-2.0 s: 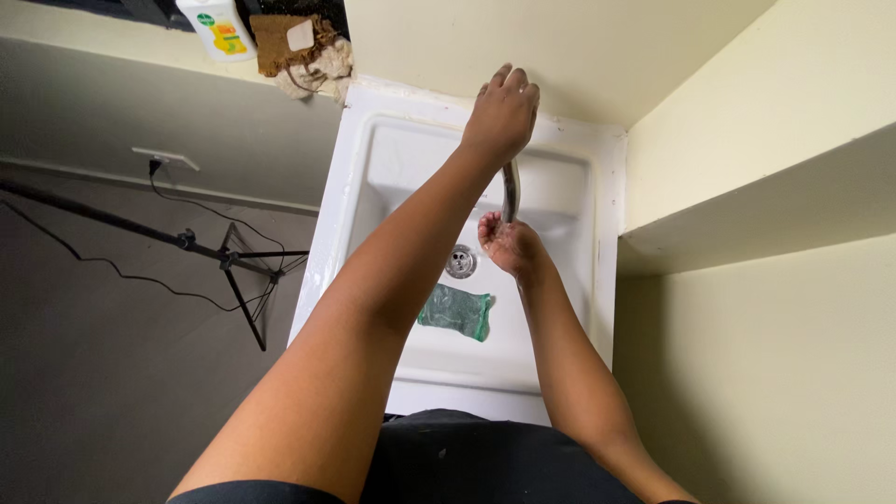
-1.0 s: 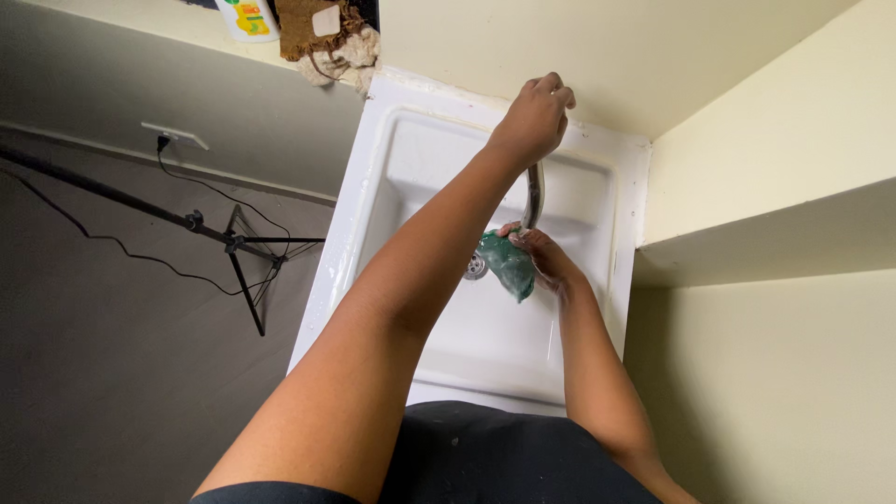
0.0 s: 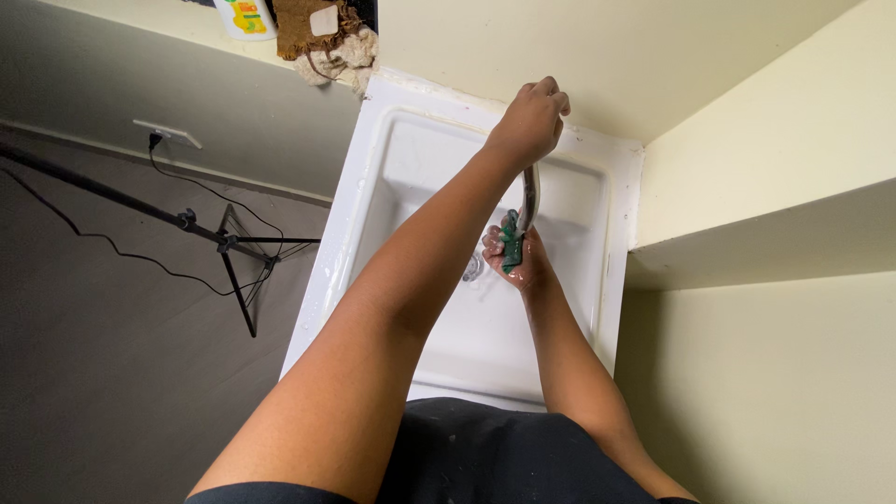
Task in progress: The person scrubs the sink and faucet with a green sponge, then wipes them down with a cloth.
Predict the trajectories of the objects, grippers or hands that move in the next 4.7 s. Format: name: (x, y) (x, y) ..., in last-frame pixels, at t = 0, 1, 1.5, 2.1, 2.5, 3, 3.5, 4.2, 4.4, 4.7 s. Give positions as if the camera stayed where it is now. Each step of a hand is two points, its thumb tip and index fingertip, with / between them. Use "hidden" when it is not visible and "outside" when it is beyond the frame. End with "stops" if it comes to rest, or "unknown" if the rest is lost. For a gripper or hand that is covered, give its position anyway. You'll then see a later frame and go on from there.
green scrub sponge: (511, 244) (545, 218) (499, 246) (514, 246) (543, 203) (472, 288) stops
left hand: (551, 115)/(562, 113) (551, 115)/(563, 110) (550, 114)/(562, 112) (550, 117)/(562, 114) (549, 116)/(562, 111) (551, 111)/(567, 93) (436, 242)/(419, 197) (435, 248)/(412, 209) (514, 193)/(487, 133) (577, 125)/(563, 120)
right hand: (522, 205)/(509, 222) (512, 176)/(511, 180) (510, 210)/(489, 218) (522, 202)/(513, 214) (546, 153)/(545, 170) (502, 236)/(487, 237) (511, 228)/(518, 229) (485, 203)/(467, 198) (518, 230)/(505, 221) (524, 222)/(526, 224)

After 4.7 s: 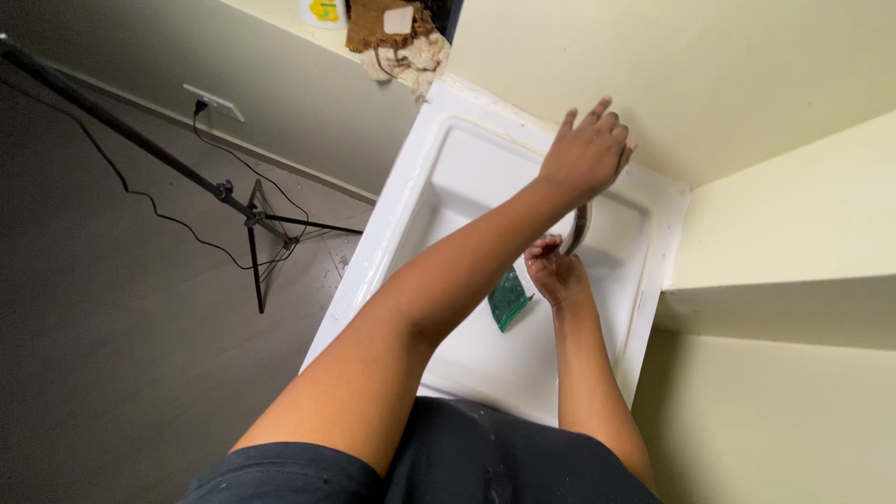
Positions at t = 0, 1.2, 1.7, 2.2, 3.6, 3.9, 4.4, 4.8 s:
green scrub sponge: (508, 298) (490, 293) (452, 248) (483, 248) (388, 324) (451, 294) (558, 252) (550, 243)
left hand: (632, 150)/(617, 143) (624, 148)/(620, 133) (464, 175)/(449, 129) (313, 239)/(302, 216) (386, 248)/(376, 218) (463, 241)/(454, 201) (593, 174)/(623, 128) (586, 173)/(620, 127)
right hand: (556, 237)/(559, 239) (476, 303)/(483, 274) (430, 275)/(452, 238) (442, 256)/(473, 229) (394, 342)/(402, 324) (459, 288)/(452, 283) (597, 240)/(558, 224) (574, 238)/(547, 222)

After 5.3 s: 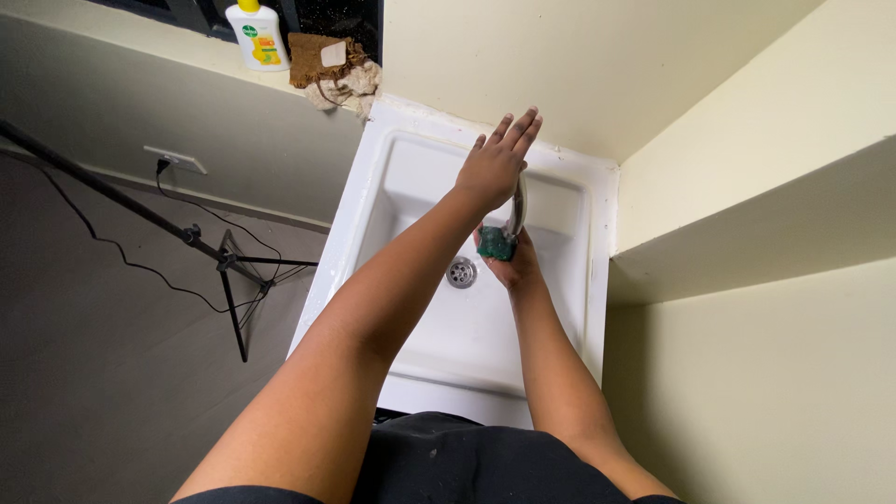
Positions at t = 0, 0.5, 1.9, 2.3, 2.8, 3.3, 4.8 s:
green scrub sponge: (497, 244) (559, 203) (489, 277) (489, 277) (489, 277) (511, 263) (501, 183)
left hand: (519, 163)/(539, 117) (485, 188)/(502, 194) (541, 125)/(542, 144) (495, 143)/(494, 148) (531, 201)/(540, 214) (504, 204)/(511, 228) (520, 230)/(512, 241)
right hand: (516, 220)/(503, 217) (545, 179)/(544, 184) (510, 231)/(512, 226) (529, 242)/(529, 244) (565, 212)/(558, 228) (505, 260)/(513, 260) (510, 174)/(505, 183)

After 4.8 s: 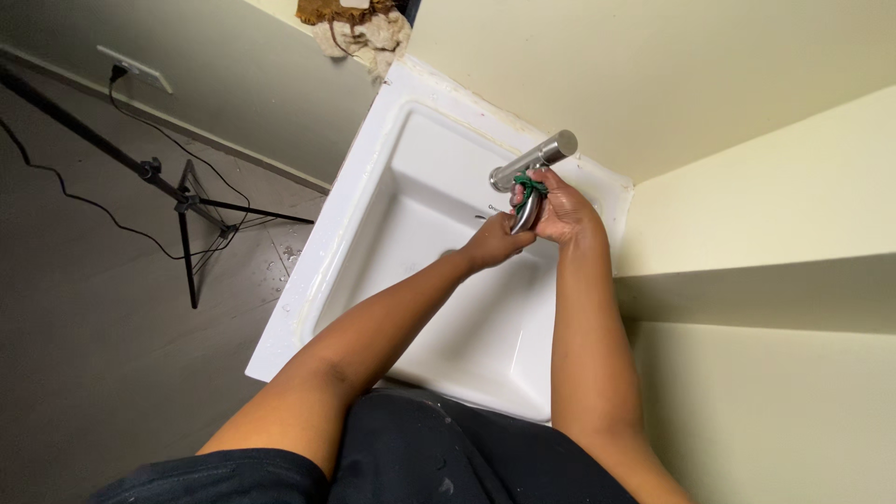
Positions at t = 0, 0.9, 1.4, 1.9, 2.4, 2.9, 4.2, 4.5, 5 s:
green scrub sponge: (529, 188) (505, 186) (511, 184) (522, 216) (528, 191) (503, 219) (555, 138) (545, 112) (548, 112)
left hand: (532, 236)/(520, 245) (527, 231)/(503, 244) (515, 234)/(494, 242) (517, 164)/(520, 182) (526, 213)/(528, 225) (498, 174)/(502, 180) (534, 169)/(533, 192) (529, 157)/(527, 189) (525, 165)/(531, 190)
right hand: (531, 176)/(522, 183) (509, 167)/(517, 173) (504, 163)/(504, 174) (506, 203)/(514, 215) (533, 169)/(526, 193) (507, 197)/(506, 211) (567, 131)/(571, 114) (535, 68)/(536, 114) (525, 132)/(532, 128)

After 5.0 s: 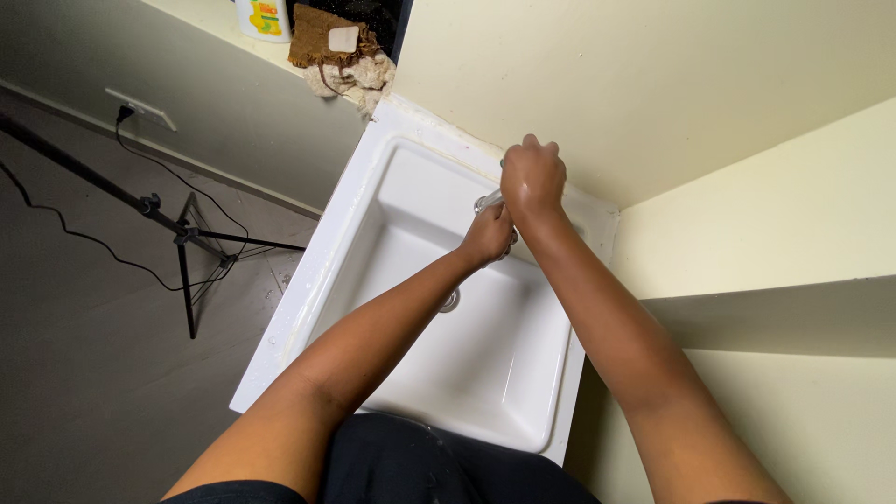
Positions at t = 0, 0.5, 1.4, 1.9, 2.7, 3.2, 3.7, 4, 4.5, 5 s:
green scrub sponge: (524, 153) (527, 150) (463, 218) (478, 180) (478, 214) (485, 219) (495, 230) (497, 221) (506, 231) (509, 256)
left hand: (511, 198)/(518, 222) (512, 191)/(516, 221) (474, 189)/(473, 193) (495, 177)/(486, 175) (510, 191)/(504, 177) (506, 178)/(503, 172) (513, 192)/(504, 193) (511, 179)/(503, 183) (513, 185)/(503, 184) (520, 211)/(509, 213)
right hand: (510, 167)/(516, 163) (569, 134)/(527, 146) (480, 235)/(491, 204) (534, 162)/(537, 158) (534, 163)/(534, 158) (534, 164)/(533, 160) (536, 162)/(535, 161) (537, 163)/(536, 162) (539, 162)/(538, 162) (541, 177)/(550, 178)

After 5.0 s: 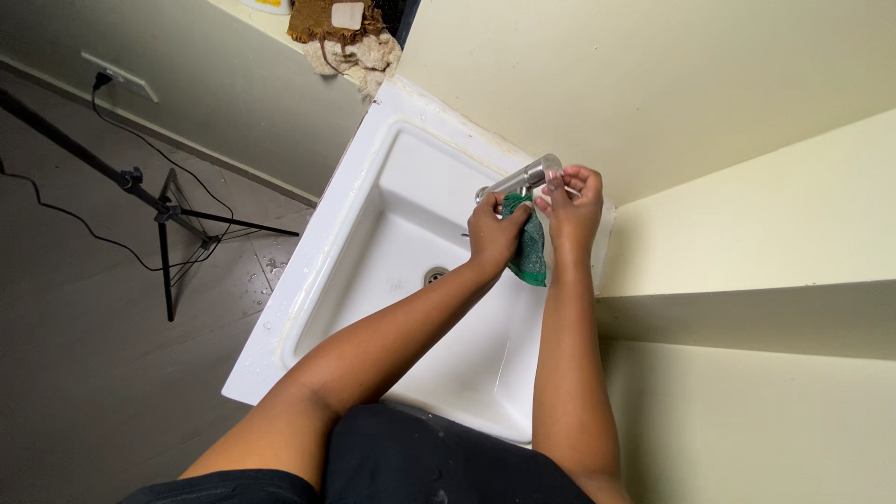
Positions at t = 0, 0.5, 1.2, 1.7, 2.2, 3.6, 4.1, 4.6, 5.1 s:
green scrub sponge: (526, 242) (530, 239) (537, 202) (484, 296) stops
left hand: (528, 204)/(516, 206) (540, 228)/(529, 207) (534, 195)/(541, 178) (517, 220)/(514, 228) (555, 157)/(535, 151) (511, 159)/(516, 187) (588, 150)/(562, 189) (571, 161)/(546, 181) (495, 188)/(496, 193)
right hand: (552, 171)/(560, 172) (528, 218)/(547, 220) (535, 194)/(540, 194) (554, 245)/(549, 242) (510, 243)/(492, 238) (625, 153)/(590, 171) (549, 222)/(532, 228) (499, 251)/(505, 254) (563, 227)/(551, 235)

